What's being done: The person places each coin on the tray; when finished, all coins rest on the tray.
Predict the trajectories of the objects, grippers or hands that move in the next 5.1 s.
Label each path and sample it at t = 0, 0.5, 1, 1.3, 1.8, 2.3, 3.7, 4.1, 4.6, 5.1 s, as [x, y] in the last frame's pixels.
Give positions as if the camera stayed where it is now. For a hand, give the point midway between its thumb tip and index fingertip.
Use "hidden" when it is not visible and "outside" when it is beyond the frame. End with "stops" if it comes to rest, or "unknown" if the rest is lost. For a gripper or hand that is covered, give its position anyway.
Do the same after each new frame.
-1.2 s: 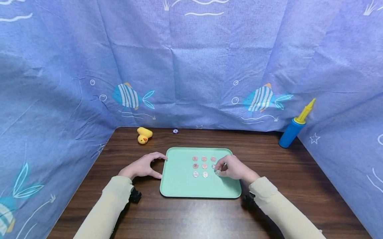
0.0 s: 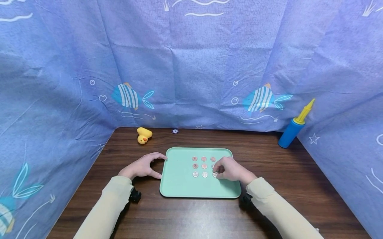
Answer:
silver coin: hidden [248, 179] [248, 179] [246, 178] [247, 178] [246, 178] [246, 177] [247, 173] [235, 169] [214, 172]
right hand: [215, 177] [223, 171] [238, 172] [245, 178] [247, 180] [248, 180] [248, 179] [246, 175] [234, 171] [214, 175]

